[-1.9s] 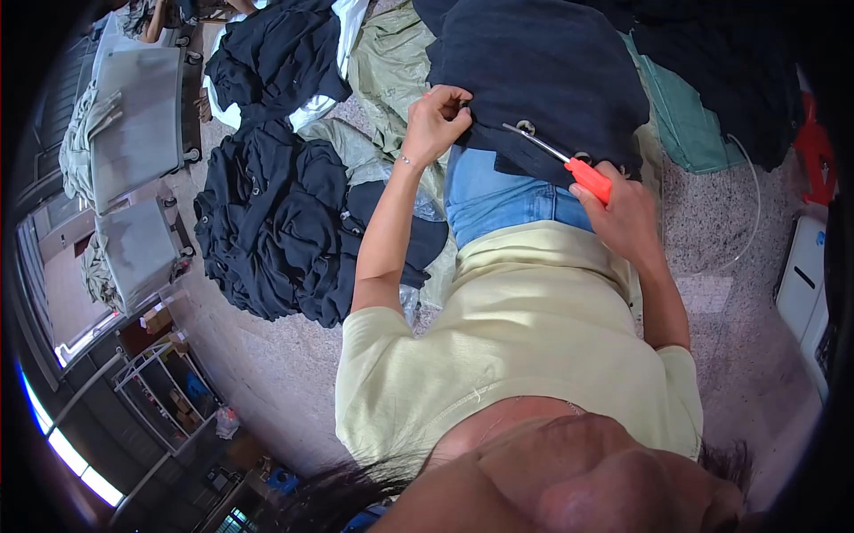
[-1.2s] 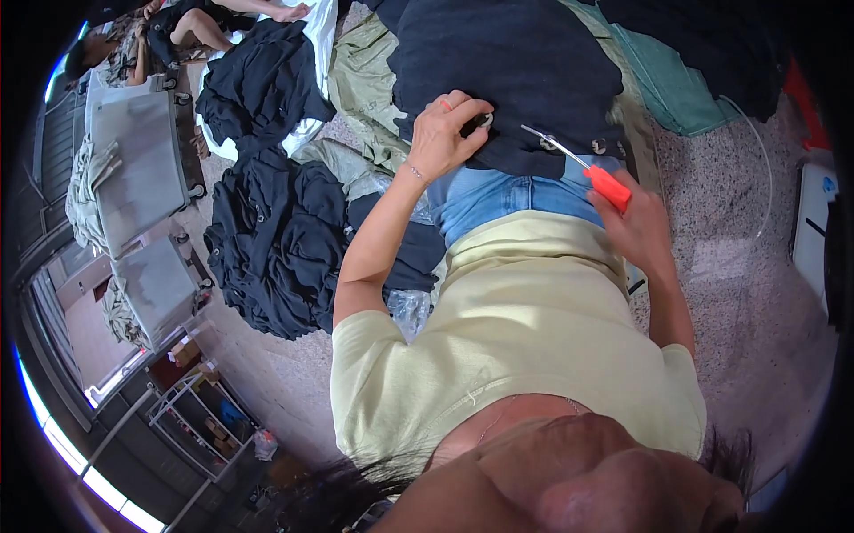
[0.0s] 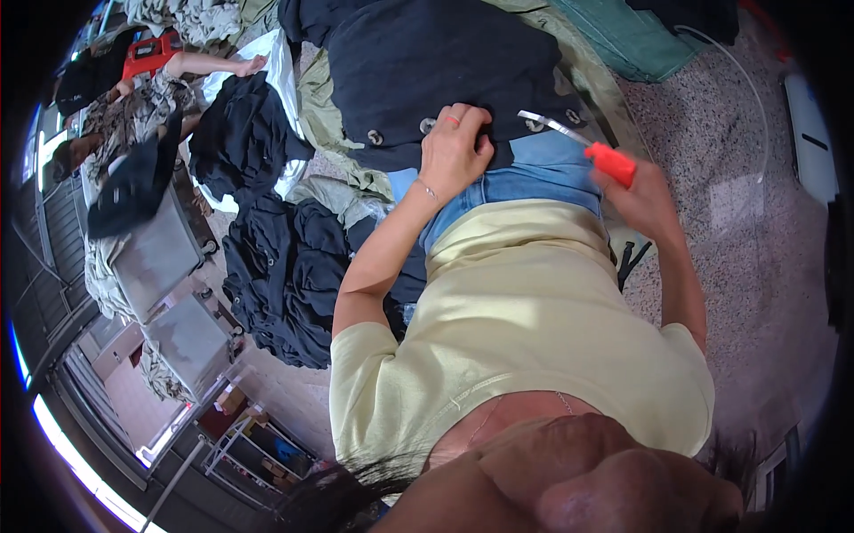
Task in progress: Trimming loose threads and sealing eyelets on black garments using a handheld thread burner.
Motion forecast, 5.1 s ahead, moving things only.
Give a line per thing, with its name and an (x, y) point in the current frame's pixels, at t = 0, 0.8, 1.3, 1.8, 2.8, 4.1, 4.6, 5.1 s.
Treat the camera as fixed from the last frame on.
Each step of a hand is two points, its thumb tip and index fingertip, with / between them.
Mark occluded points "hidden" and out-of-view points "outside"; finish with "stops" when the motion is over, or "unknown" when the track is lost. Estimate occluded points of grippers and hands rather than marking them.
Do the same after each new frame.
red-handled thread burner: (603, 157) (618, 155) (662, 153) (646, 148) (621, 71) outside (175, 113) (121, 174)
black buttoned cardigan: (440, 73) (426, 71) (420, 69) (417, 71) (361, 90) (245, 141) (245, 141) hidden
black buttoned cardigan: hidden hidden hidden hidden hidden outside (279, 98) (204, 204)
left hand: (490, 136)/(492, 122) (526, 138)/(526, 118) (554, 120)/(554, 112) (554, 120)/(554, 105) (214, 133)/(208, 99) (381, 131)/(375, 120) (278, 86)/(248, 90) (195, 265)/(173, 255)
right hand: (599, 177)/(600, 156) (614, 175)/(610, 155) (650, 162)/(647, 151) (639, 166)/(642, 157) (606, 78)/(611, 66) outside (193, 96)/(176, 93) (145, 178)/(123, 168)

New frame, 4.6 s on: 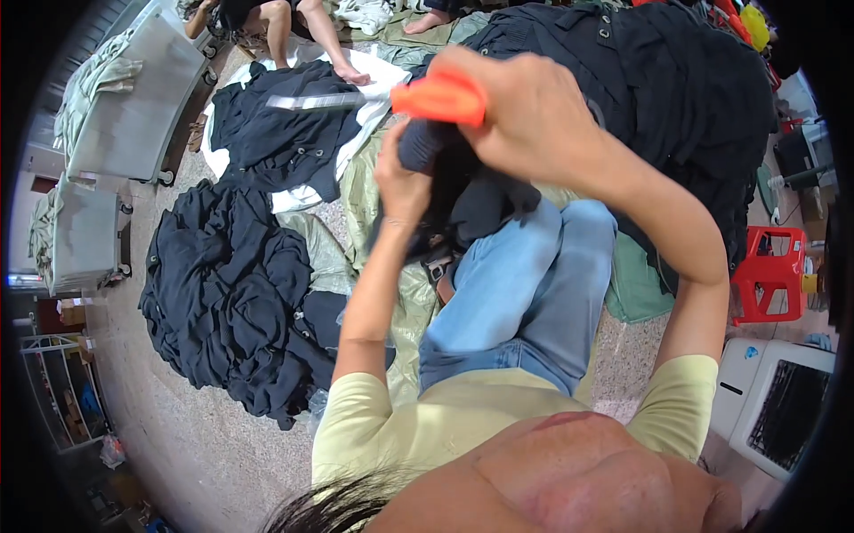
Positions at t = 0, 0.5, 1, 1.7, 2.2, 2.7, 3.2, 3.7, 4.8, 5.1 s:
red-handled thread burner: (420, 99) (345, 70) (687, 317) (584, 337) (608, 335) (666, 355) (652, 290) (579, 213) stops
black buttoned cardigan: (460, 187) (311, 195) (500, 213) (518, 262) (522, 262) (521, 285) (517, 263) (504, 253) (518, 267) (516, 265)
left hand: (430, 153)/(409, 127) (198, 216)/(188, 183) (588, 342)/(588, 336) (507, 209)/(503, 201) (538, 181)/(540, 157) (381, 218)/(362, 181) (473, 187)/(471, 165) (446, 186)/(449, 174) (481, 206)/(471, 194) (478, 206)/(473, 197)
right hand: (457, 115)/(450, 88) (361, 120)/(353, 68) (668, 312)/(682, 302) (548, 345)/(590, 318) (593, 330)/(614, 316) (624, 359)/(639, 333) (639, 300)/(651, 275) (574, 227)/(589, 221) (578, 221)/(593, 209) (574, 224)/(591, 228)

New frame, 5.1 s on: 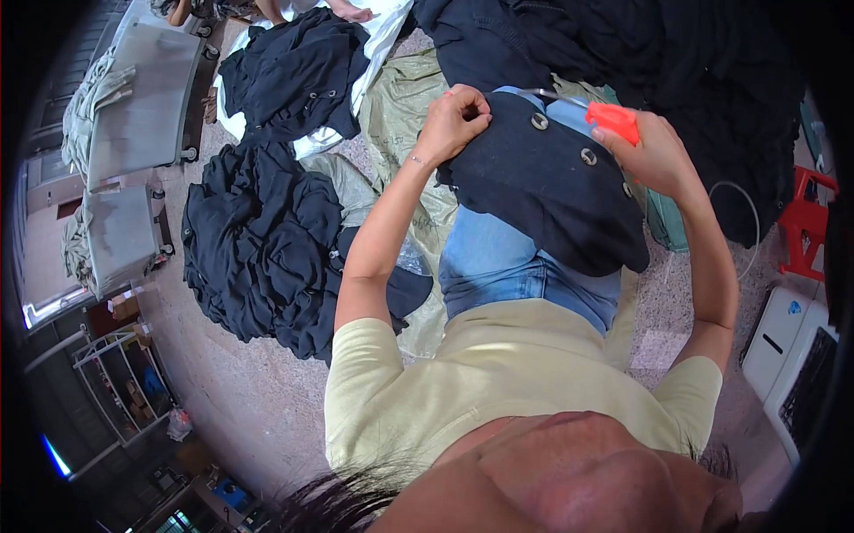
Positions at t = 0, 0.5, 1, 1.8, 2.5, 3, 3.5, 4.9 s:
red-handled thread burner: (603, 117) (652, 157) (671, 190) (687, 241) (686, 260) (675, 279) (667, 248) (625, 152)
black buttoned cardigan: (540, 180) (548, 185) (559, 197) (557, 198) (564, 194) (552, 188) (564, 204) (524, 245)
left hand: (491, 119)/(484, 110) (530, 140)/(523, 124) (580, 162)/(580, 144) (608, 199)/(615, 183) (622, 214)/(635, 201) (613, 220)/(622, 208) (561, 190)/(562, 182) (515, 209)/(509, 168)
right hand: (597, 131)/(619, 137) (642, 166)/(643, 171) (663, 196)/(656, 200) (680, 245)/(671, 244) (677, 265)/(668, 260) (668, 284)/(662, 278) (657, 247)/(654, 239) (610, 176)/(618, 158)

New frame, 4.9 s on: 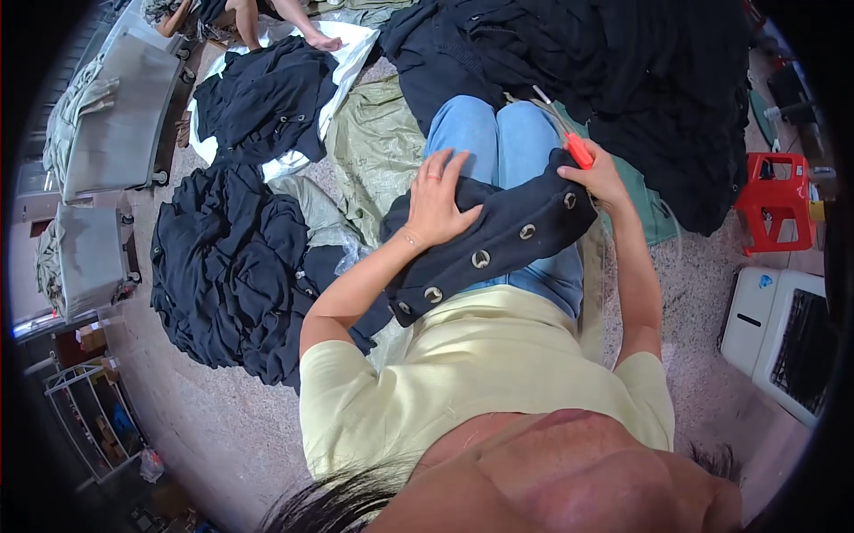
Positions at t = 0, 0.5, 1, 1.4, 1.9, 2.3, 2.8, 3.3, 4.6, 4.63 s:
red-handled thread burner: (575, 145) (634, 124) (768, 139) (661, 232) (594, 164) (612, 267) (529, 248) (497, 203) (558, 256) (556, 256)
black buttoned cardigan: (487, 237) (474, 196) (474, 109) (489, 168) (493, 163) (487, 175) (476, 170) (471, 174) (493, 175) (493, 176)
left hand: (476, 204)/(468, 165) (367, 173)/(372, 142) (359, 141)/(360, 122) (456, 234)/(449, 221) (430, 222)/(410, 176) (378, 217)/(375, 213) (373, 196)/(377, 189) (361, 189)/(368, 181) (424, 198)/(452, 195) (417, 196)/(449, 194)
right hand: (563, 167)/(569, 151) (633, 137)/(632, 114) (741, 119)/(752, 108) (644, 233)/(650, 233) (588, 181)/(582, 140) (598, 286)/(589, 251) (525, 256)/(526, 228) (495, 214)/(495, 202) (547, 262)/(569, 253) (547, 263)/(569, 255)

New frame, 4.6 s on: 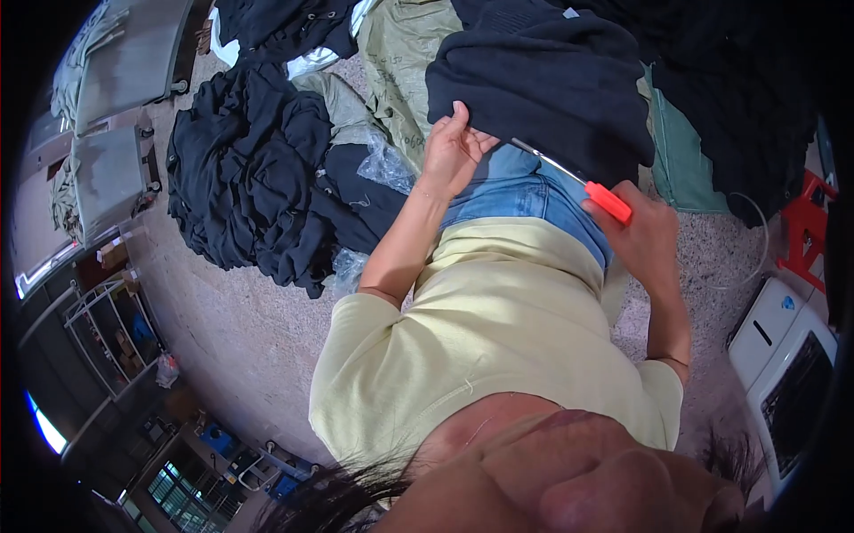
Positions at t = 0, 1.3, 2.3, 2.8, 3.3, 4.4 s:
red-handled thread burner: (600, 197) (649, 222) (672, 132) (653, 134) outside (766, 207)
black buttoned cardigan: (542, 91) (552, 86) outside outside hidden hidden
black buttoned cardigan: hidden hidden outside outside outside (543, 79)
left hand: (451, 99)/(488, 102) (527, 130)/(522, 145) outside outside outside (572, 206)/(576, 198)
right hand: (589, 202)/(615, 200) (633, 230)/(655, 237) (658, 126)/(663, 126) (641, 126)/(652, 122) outside (746, 193)/(754, 184)

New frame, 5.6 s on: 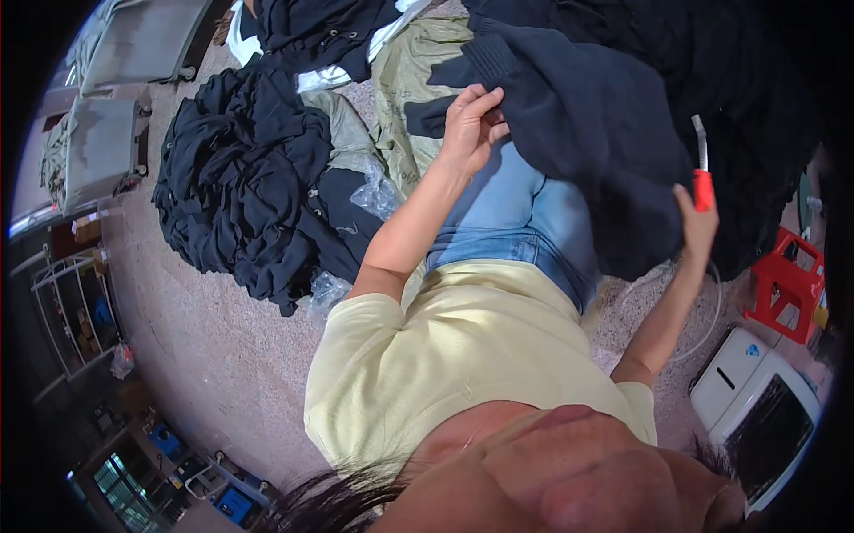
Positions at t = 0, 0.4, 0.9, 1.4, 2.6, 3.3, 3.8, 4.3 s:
red-handled thread burner: (702, 183) (609, 226) (592, 260) (538, 211) (593, 271) (576, 249) (598, 283) (654, 278)
black buttoned cardigan: (594, 127) (577, 128) (564, 148) (553, 144) (576, 169) (574, 156) (577, 164) (566, 183)
left hand: (490, 89)/(483, 86) (464, 92)/(483, 79) (461, 92)/(467, 93) (448, 123)/(444, 97) (504, 179)/(518, 174) (482, 143)/(493, 146) (513, 174)/(518, 174) (445, 252)/(465, 243)
right hand: (674, 186)/(687, 182) (594, 234)/(629, 211) (588, 281)/(603, 239) (535, 223)/(548, 211) (582, 278)/(595, 271) (569, 257)/(584, 254) (590, 290)/(603, 289) (639, 279)/(653, 266)

